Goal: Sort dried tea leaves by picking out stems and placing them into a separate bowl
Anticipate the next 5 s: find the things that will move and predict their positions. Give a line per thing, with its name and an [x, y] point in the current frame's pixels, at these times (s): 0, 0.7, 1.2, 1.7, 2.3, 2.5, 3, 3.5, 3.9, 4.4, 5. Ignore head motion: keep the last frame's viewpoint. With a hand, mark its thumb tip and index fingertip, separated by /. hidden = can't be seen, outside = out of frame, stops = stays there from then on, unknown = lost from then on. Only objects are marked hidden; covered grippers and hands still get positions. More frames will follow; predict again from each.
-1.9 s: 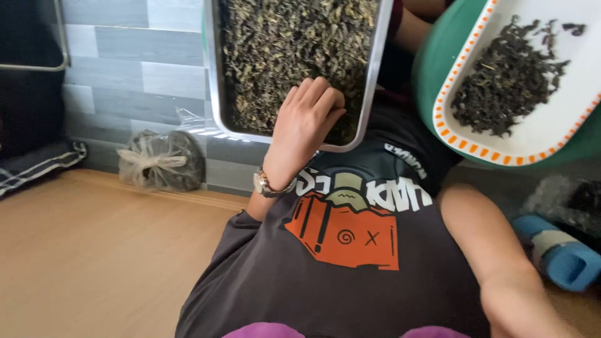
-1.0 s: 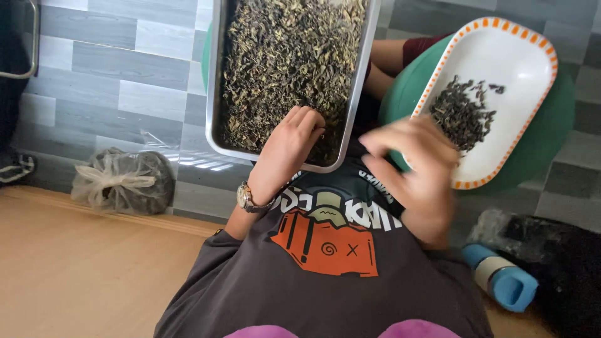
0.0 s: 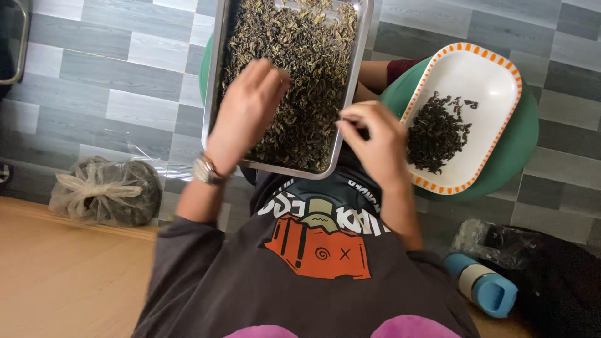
left hand: [284, 86]/[286, 84] [276, 77]/[293, 74] [288, 89]/[291, 80] [305, 122]/[308, 112] [304, 120]/[306, 113] [305, 119]/[305, 112] [307, 124]/[301, 121] [333, 146]/[326, 110] [298, 130]/[296, 120] [259, 103]/[258, 75] [264, 101]/[266, 93]
right hand: [341, 119]/[343, 115] [457, 125]/[464, 120] [404, 117]/[410, 111] [316, 121]/[313, 103] [314, 117]/[308, 110] [315, 116]/[308, 110] [310, 116]/[299, 109] [337, 103]/[329, 127] [463, 109]/[445, 105] [472, 128]/[475, 112] [419, 124]/[424, 111]

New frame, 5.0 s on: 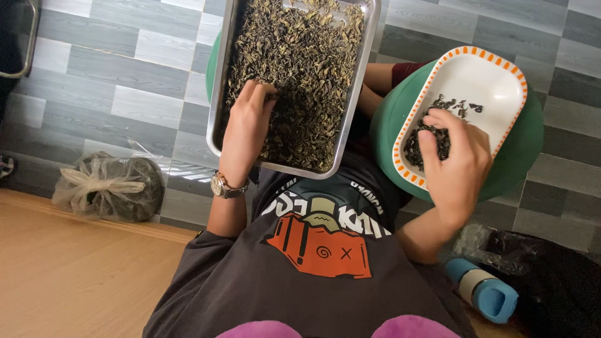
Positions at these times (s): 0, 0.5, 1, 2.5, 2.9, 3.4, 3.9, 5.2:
left hand: [271, 100]/[274, 93] [278, 98]/[279, 89] [294, 112]/[298, 102] [298, 117]/[295, 108] [298, 118]/[300, 111] [298, 124]/[296, 122] [300, 130]/[296, 125] [256, 35]/[276, 32]
right hand: [426, 126]/[432, 113] [326, 121]/[326, 98] [304, 108]/[297, 100] [305, 109]/[301, 106] [305, 113]/[298, 111] [302, 121]/[298, 114] [307, 124]/[302, 120] [491, 128]/[493, 121]

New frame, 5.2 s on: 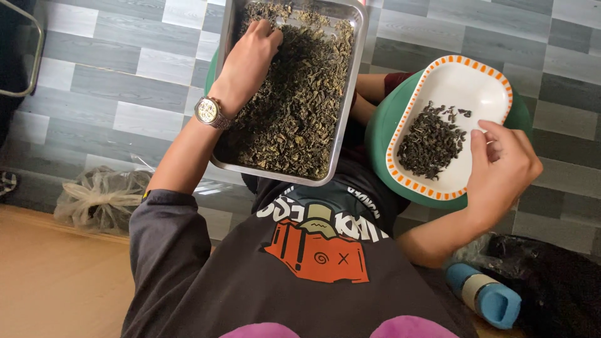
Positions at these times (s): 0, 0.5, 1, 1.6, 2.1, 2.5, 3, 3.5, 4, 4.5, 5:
small clump of dried tea leaves: hidden hidden [275, 72] [262, 87] [268, 90] [260, 93] [262, 97] [260, 102] hidden hidden hidden
left hand: [252, 51]/[271, 47] [265, 49]/[274, 53] [268, 70]/[267, 66] [259, 92]/[262, 67] [279, 98]/[269, 68] [270, 94]/[272, 72] [252, 85]/[270, 70] [242, 87]/[273, 74] [344, 151]/[343, 113] [342, 168]/[346, 160] [308, 133]/[303, 123]
right hand: [479, 132]/[480, 125] [465, 128]/[464, 131] [428, 125]/[428, 125] [364, 130]/[368, 127] [357, 132]/[360, 128] [355, 131]/[360, 127] [355, 131]/[361, 126] [348, 136]/[354, 120] [331, 117]/[307, 120] [438, 119]/[427, 141] [454, 123]/[433, 132]

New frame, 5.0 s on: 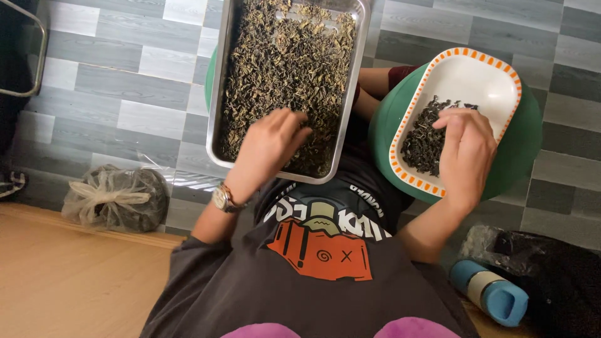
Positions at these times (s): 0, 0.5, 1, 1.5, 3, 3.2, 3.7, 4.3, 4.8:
left hand: [310, 129]/[304, 119] [315, 74]/[320, 65] [304, 75]/[325, 72] [309, 71]/[316, 63] [258, 89]/[307, 50] [299, 106]/[328, 94] [352, 150]/[370, 132] [311, 126]/[299, 127] [287, 115]/[277, 105]
right hand: [461, 118]/[439, 127] [456, 116]/[442, 118] [441, 116]/[439, 118] [437, 117]/[437, 118] [413, 119]/[414, 118] [401, 129]/[396, 110] [365, 112]/[336, 112] [508, 126]/[481, 138] [447, 112]/[445, 111]

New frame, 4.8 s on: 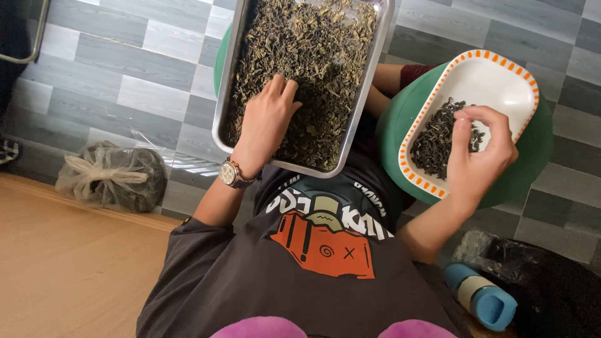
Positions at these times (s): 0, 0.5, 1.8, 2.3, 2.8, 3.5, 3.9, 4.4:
thin dried tea stem: hidden hidden hidden hidden [308, 103] [313, 115] [312, 111] hidden
left hand: [298, 105]/[290, 94] [266, 87]/[288, 79] [290, 84]/[295, 84] [295, 84]/[293, 81] [306, 107]/[308, 107] [311, 115]/[309, 113] [306, 113]/[305, 112] [313, 122]/[310, 120]
right hand: [468, 115]/[464, 115] [460, 115]/[460, 113] [452, 116]/[455, 114] [451, 117]/[452, 114] [340, 130]/[348, 117] [319, 115]/[319, 112] [322, 111]/[322, 109] [326, 114]/[299, 112]

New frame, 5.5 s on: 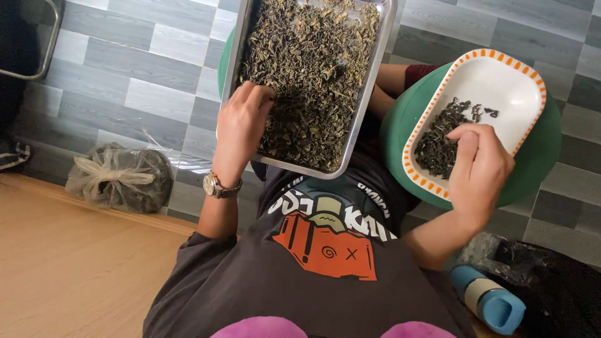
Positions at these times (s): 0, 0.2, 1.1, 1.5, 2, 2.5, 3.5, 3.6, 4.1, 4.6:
dark dried tea leaf with stem: hidden hidden hidden hidden [332, 120] [334, 124] [354, 135] [373, 134] hidden hidden
left hand: [269, 100]/[269, 96] [279, 104]/[279, 95] [286, 102]/[286, 99] [302, 110]/[303, 105] [325, 124]/[329, 118] [331, 128]/[333, 123] [343, 138]/[346, 128] [335, 129]/[334, 114] [302, 109]/[307, 90] [304, 109]/[305, 99]
right hand: [476, 132]/[456, 136] [470, 129]/[459, 129] [441, 131]/[448, 123] [339, 137]/[337, 117] [333, 123]/[334, 109] [338, 122]/[333, 113] [363, 129]/[361, 132] [380, 129]/[379, 130] [472, 134]/[470, 129] [469, 134]/[468, 129]

